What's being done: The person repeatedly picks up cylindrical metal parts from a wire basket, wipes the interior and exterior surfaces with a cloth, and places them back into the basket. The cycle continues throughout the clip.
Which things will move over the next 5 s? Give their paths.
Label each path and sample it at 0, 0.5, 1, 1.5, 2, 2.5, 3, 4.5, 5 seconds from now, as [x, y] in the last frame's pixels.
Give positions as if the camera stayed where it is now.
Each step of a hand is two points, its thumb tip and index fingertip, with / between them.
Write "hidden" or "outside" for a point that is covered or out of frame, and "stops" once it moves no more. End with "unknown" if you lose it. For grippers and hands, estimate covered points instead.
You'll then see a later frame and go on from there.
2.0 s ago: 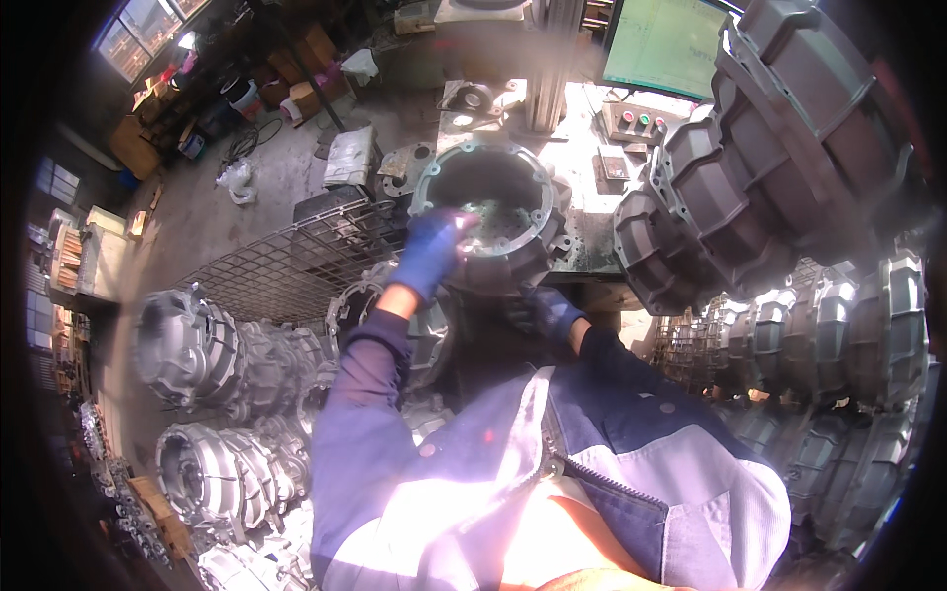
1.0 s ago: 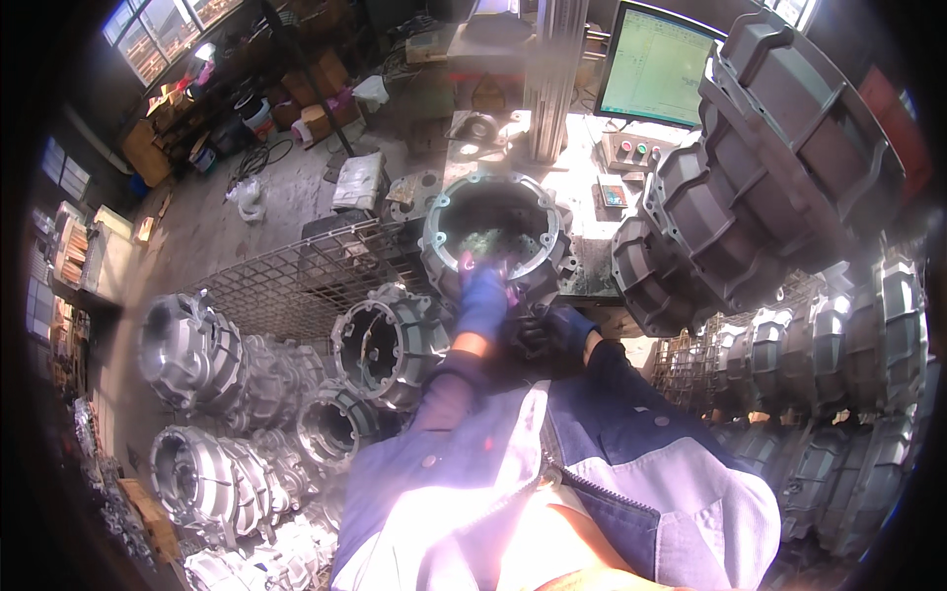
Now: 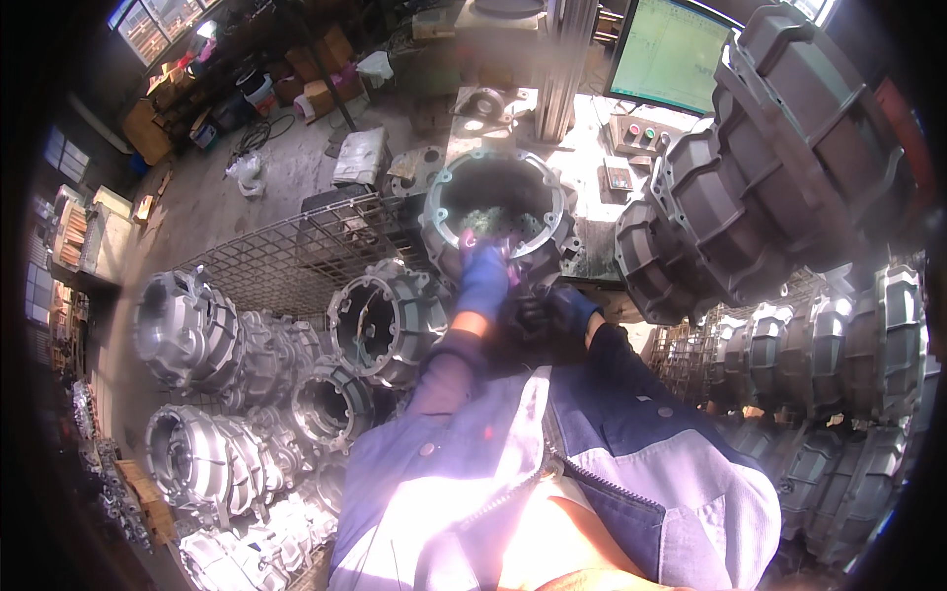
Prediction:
left hand: [503, 261]/[501, 254] [507, 267]/[501, 252] [502, 279]/[494, 259] [505, 275]/[500, 257] [507, 273]/[499, 246] [512, 274]/[496, 246] [510, 273]/[491, 245] [533, 268]/[520, 254] [527, 271]/[518, 256]
right hand: [540, 301]/[536, 308] [571, 249]/[576, 249] [593, 190]/[611, 176] [592, 202]/[598, 198] [544, 305]/[529, 312] [529, 298]/[522, 305] [529, 288]/[534, 305] [533, 299]/[525, 301] [530, 298]/[521, 300]

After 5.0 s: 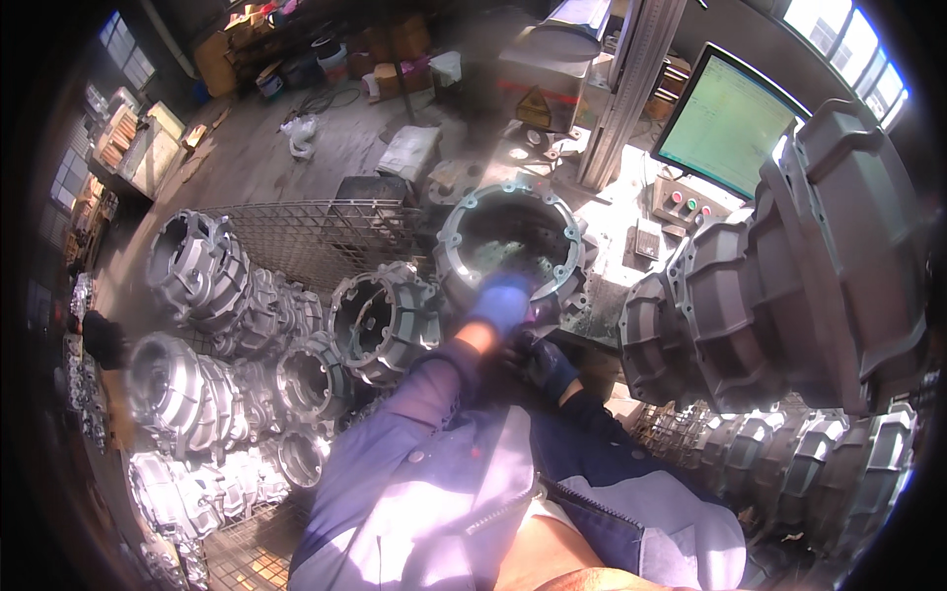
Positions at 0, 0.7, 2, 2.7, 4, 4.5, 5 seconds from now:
cylindrical cast aluminum housing: [512, 254] [493, 300] [375, 320] stops
cylindrical cast aluminum housing: [314, 377] [314, 377] [314, 377] [314, 377] [279, 481] [275, 454] [413, 311]
left hand: [529, 313]/[525, 296] [543, 377]/[528, 373] [378, 323]/[357, 318] [347, 486]/[349, 487] [267, 485]/[268, 479] [237, 484]/[230, 464] [455, 420]/[432, 393]
right hand: [523, 340]/[514, 340] [549, 397]/[547, 386] [425, 328]/[424, 320] [415, 306]/[413, 298] [412, 311]/[403, 304] [303, 518]/[286, 502] [460, 444]/[459, 420]

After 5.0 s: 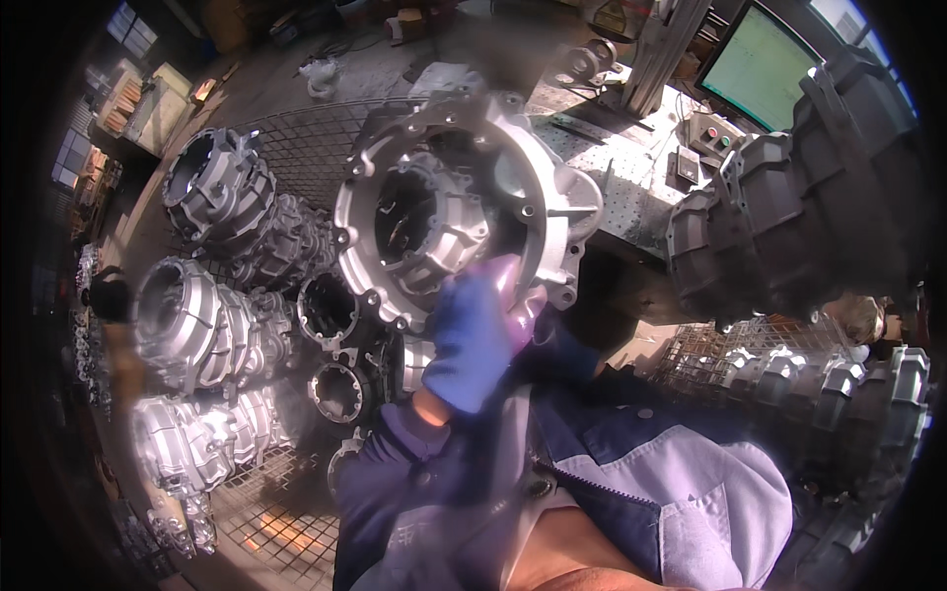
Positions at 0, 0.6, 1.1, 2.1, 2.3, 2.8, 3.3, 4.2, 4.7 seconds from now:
cylindrical cast aluminum housing: [462, 214] [584, 158] [572, 165] stops
left hand: [536, 294]/[510, 264] [629, 187]/[613, 185] [634, 189]/[617, 176] [546, 209]/[546, 188] [558, 210]/[542, 188] [548, 206]/[542, 190] [536, 210]/[543, 184] [546, 203]/[544, 189] [550, 203]/[548, 189]
right hand: [518, 345]/[515, 321] [599, 267]/[594, 255] [596, 260]/[597, 248] [585, 259]/[586, 250] [577, 259]/[580, 246] [588, 250]/[597, 248] [615, 220]/[608, 227] [613, 224]/[608, 228] [623, 171]/[644, 168]

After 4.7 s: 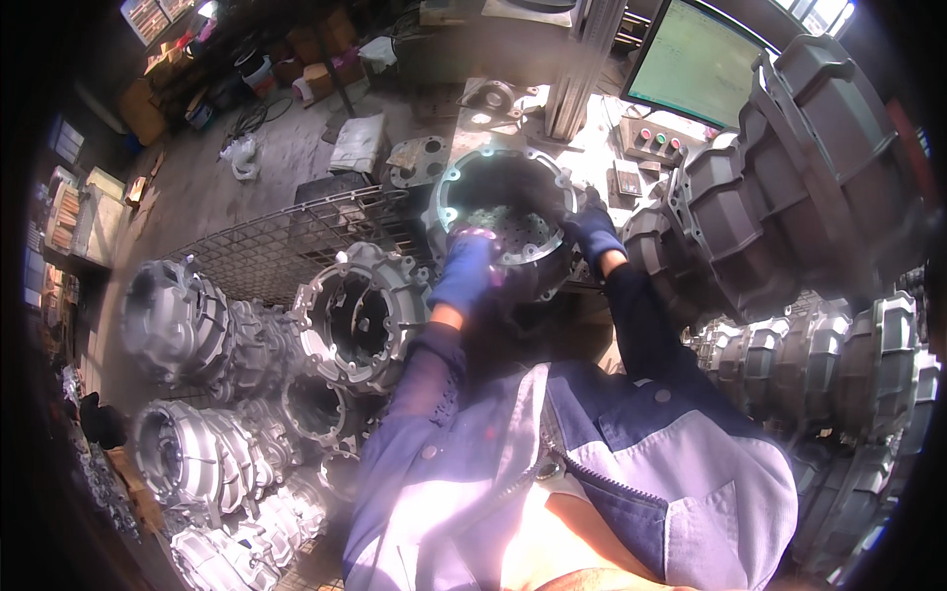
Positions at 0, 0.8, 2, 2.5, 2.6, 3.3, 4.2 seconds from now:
right hand: [563, 207]/[584, 196] [544, 201]/[562, 206] [601, 197]/[619, 184] [597, 203]/[605, 198] [596, 208]/[604, 203] [549, 288]/[539, 294] [556, 281]/[542, 295]

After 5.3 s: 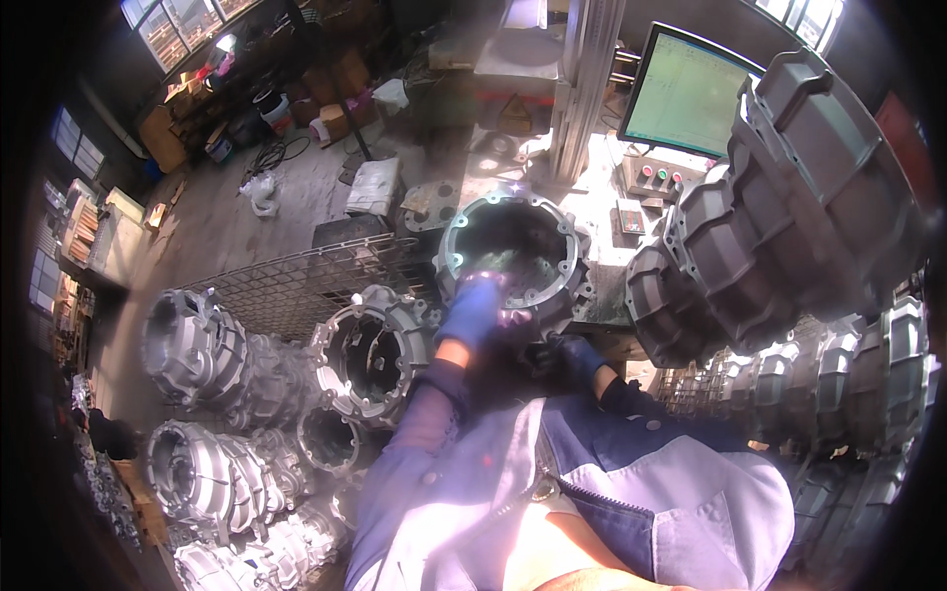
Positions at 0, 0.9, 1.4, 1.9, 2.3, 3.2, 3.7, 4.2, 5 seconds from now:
cylindrical cast aluminum housing: [512, 263] [522, 261] [422, 357] [404, 515] [420, 478] [400, 486] stops
cylindrical cast aluminum housing: [346, 499] [346, 499] [346, 499] [346, 499] [346, 499] [346, 499] [369, 503] [348, 519] [333, 536]
left hand: [506, 305]/[499, 283] [574, 308]/[560, 303] [527, 406]/[504, 402] [400, 502]/[403, 508] [430, 460]/[427, 465] [378, 494]/[377, 500] [393, 493]/[392, 493] [328, 511]/[330, 516] [280, 568]/[279, 553]
right hand: [550, 332]/[542, 344] [563, 361]/[548, 361] [534, 409]/[520, 418] [466, 507]/[455, 507] [446, 459]/[448, 449] [424, 367]/[414, 336] [427, 368]/[419, 339] [422, 378]/[414, 346] [370, 538]/[351, 510]

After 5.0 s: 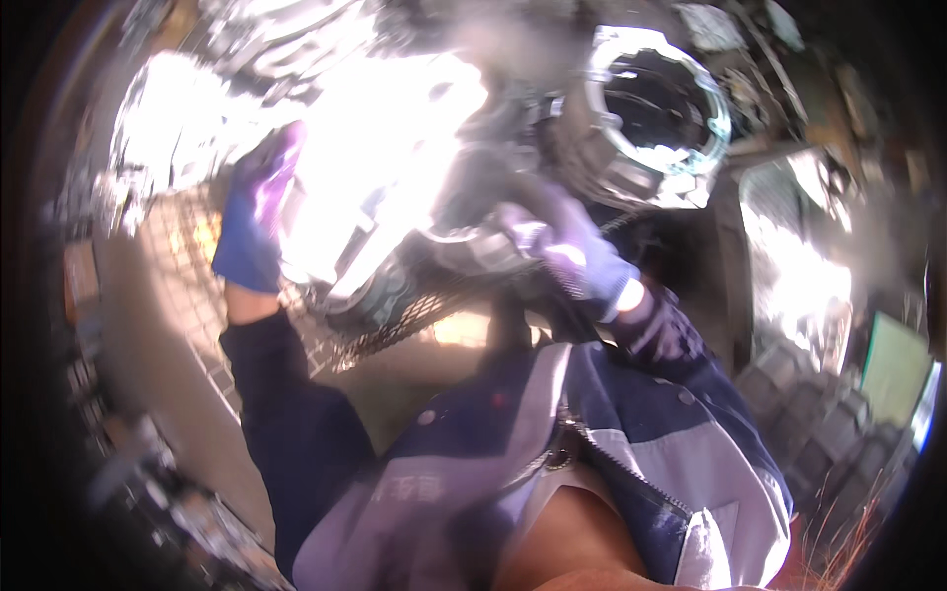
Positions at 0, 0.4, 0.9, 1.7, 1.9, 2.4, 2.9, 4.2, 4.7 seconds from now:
cylindrical cast aluminum housing: [377, 170] [707, 199] [788, 271] [781, 244] [776, 232] [773, 230] [775, 230] [779, 232] [768, 226]
left hand: [283, 147]/[299, 127] [728, 186]/[665, 140] [772, 346]/[778, 333] [761, 284]/[766, 265] [760, 279]/[766, 262] [765, 275]/[766, 255] [767, 272]/[766, 256] [759, 278]/[768, 262] [742, 260]/[750, 244]
right hand: [522, 251]/[497, 181] [747, 359]/[714, 318] [702, 346]/[711, 336] [718, 293]/[717, 280] [717, 285]/[714, 273] [707, 274]/[706, 266] [713, 275]/[708, 268] [717, 283]/[710, 280] [716, 286]/[711, 286]

